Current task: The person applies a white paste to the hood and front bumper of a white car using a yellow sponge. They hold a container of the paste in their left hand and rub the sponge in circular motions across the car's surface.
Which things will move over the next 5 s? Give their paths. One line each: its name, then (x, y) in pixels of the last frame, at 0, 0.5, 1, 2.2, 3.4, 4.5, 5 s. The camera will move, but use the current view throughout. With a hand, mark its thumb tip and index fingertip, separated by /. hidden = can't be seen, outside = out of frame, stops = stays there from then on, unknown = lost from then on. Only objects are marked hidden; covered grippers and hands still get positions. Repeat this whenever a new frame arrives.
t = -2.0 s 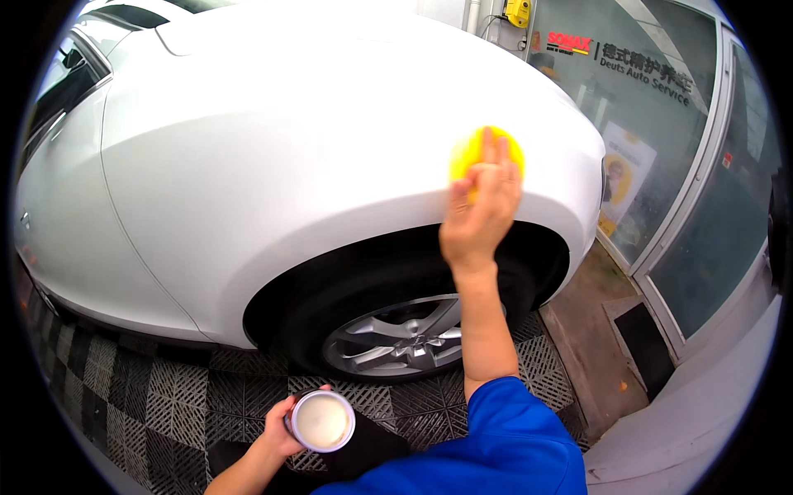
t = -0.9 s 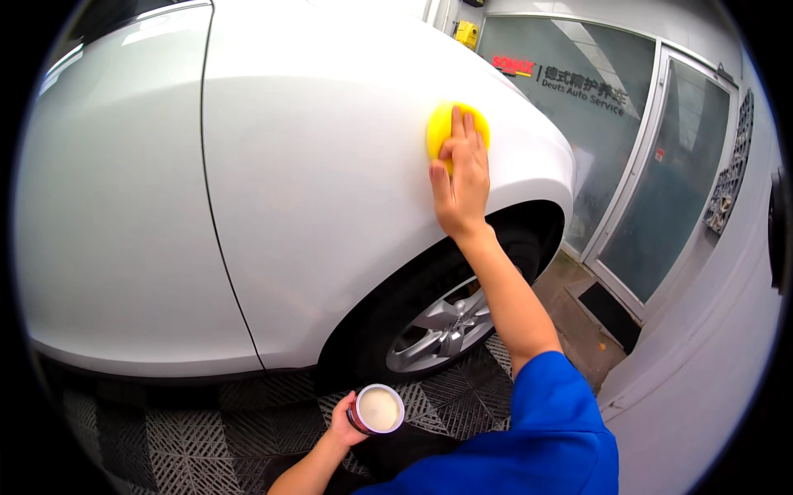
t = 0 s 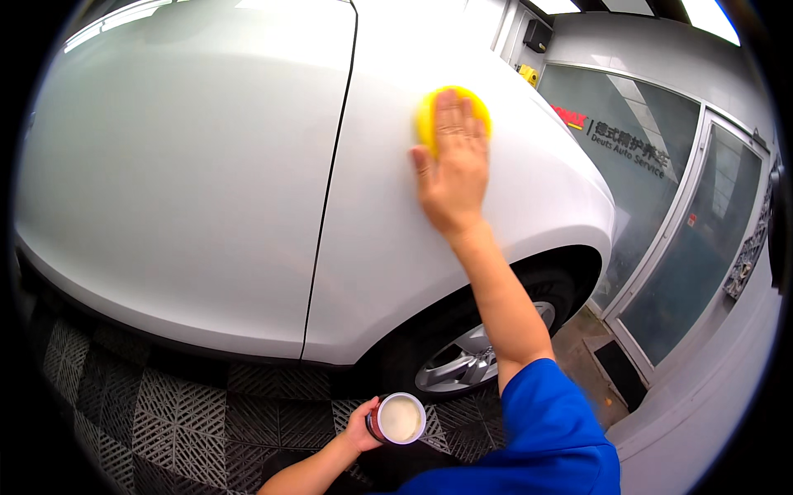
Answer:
round yellow sponge: (452, 121) (371, 145) (418, 127) (502, 236) (562, 233) (445, 187) (342, 186)
red tub of white paste: (398, 418) (380, 413) (388, 411) (388, 418) (402, 425) (406, 417) (396, 415)
left hand: (374, 398)/(397, 400) (359, 391)/(383, 392) (366, 391)/(391, 391) (369, 398)/(392, 399) (383, 402)/(404, 408) (387, 397)/(407, 399) (378, 395)/(399, 397)
right hand: (405, 162)/(438, 108) (348, 178)/(363, 111) (363, 167)/(389, 109) (488, 259)/(499, 212) (544, 252)/(563, 218) (423, 217)/(435, 171) (353, 232)/(334, 184)

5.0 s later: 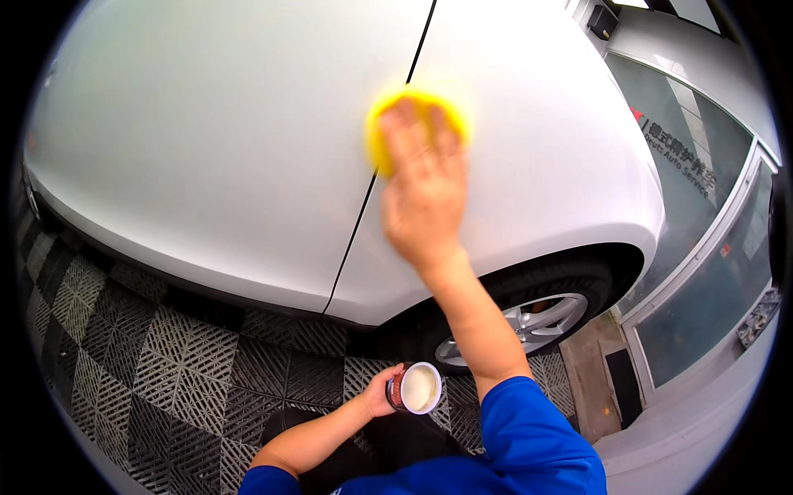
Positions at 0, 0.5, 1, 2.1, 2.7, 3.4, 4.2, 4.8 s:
round yellow sponge: (416, 131) (391, 211) (493, 214) (593, 238) (436, 257) (425, 193) (353, 278) (451, 276)
red tub of white paste: (415, 389) (409, 386) (397, 380) (406, 393) (289, 345) (261, 331) (282, 330) (269, 336)
left hand: (402, 364)/(422, 370) (395, 362)/(416, 367) (381, 357)/(403, 360) (390, 367)/(417, 367) (259, 326)/(295, 294) (231, 317)/(261, 286) (250, 313)/(283, 286) (240, 317)/(272, 289)
right hand: (419, 185)/(408, 126) (392, 240)/(379, 202) (464, 244)/(476, 211) (578, 246)/(596, 224) (432, 271)/(435, 248) (404, 214)/(414, 182) (353, 296)/(344, 274) (426, 297)/(429, 282)

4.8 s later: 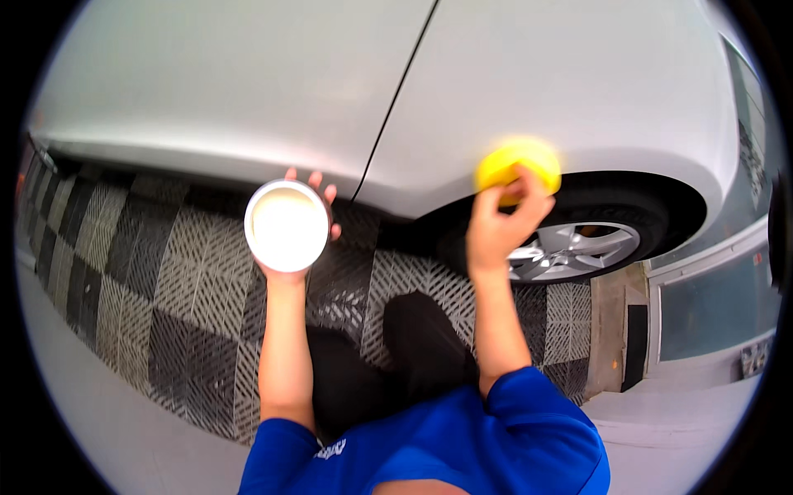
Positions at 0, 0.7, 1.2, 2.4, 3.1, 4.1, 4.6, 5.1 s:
round yellow sponge: (518, 170) (377, 195) (385, 201) (733, 183) (726, 126) hidden (754, 245) (749, 246)
red tub of white paste: (287, 225) (284, 217) (280, 222) (461, 317) (445, 368) (764, 191) (755, 247) (749, 253)
left hand: (253, 204)/(295, 169) (245, 206)/(285, 167) (242, 210)/(283, 172) (432, 275)/(476, 265) (405, 352)/(450, 331) (763, 156)/(748, 164) (757, 227)/(746, 236) (749, 233)/(743, 241)
right hand: (483, 192)/(492, 173) (371, 210)/(366, 194) (374, 213)/(371, 202) (743, 180)/(742, 171) (725, 128)/(731, 132) unknown

